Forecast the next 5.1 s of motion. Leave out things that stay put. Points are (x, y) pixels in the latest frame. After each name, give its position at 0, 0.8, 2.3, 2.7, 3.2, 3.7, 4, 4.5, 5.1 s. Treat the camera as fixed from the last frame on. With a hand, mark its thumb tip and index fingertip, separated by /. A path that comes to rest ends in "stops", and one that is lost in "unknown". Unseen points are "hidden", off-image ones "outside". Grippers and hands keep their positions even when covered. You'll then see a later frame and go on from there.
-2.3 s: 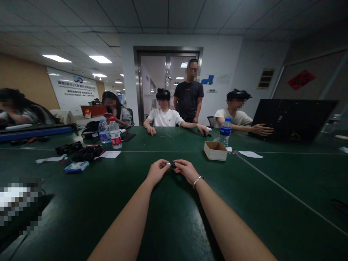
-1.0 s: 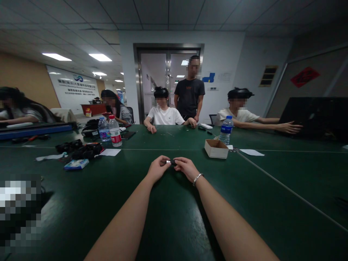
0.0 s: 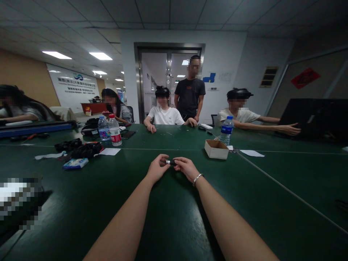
left hand: (169, 166)/(168, 158) (170, 160)/(168, 167) (169, 163)/(169, 161) stops

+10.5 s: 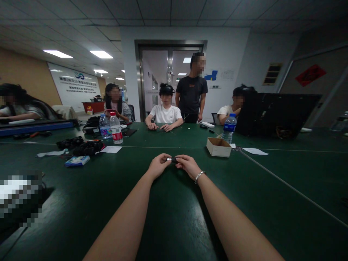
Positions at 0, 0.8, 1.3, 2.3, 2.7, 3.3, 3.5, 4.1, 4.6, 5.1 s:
left hand: (172, 161)/(171, 158) (168, 155)/(167, 168) (169, 156)/(169, 165) (171, 155)/(169, 166) (172, 159)/(171, 159) (170, 155)/(168, 165) (170, 156)/(168, 164) (173, 162)/(171, 158) stops

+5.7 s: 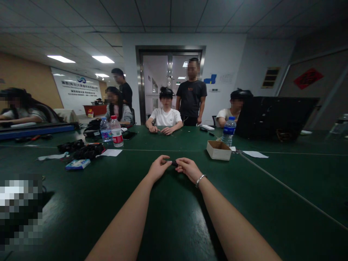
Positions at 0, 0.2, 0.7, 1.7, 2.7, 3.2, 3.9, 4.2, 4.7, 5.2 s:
left hand: (171, 162)/(170, 160) (170, 159)/(169, 165) (171, 162)/(170, 160) (172, 163)/(171, 161) (171, 161)/(170, 163) (171, 163)/(171, 163) (171, 164)/(171, 162) (171, 160)/(169, 168) (171, 162)/(170, 165) (171, 163)/(170, 162)

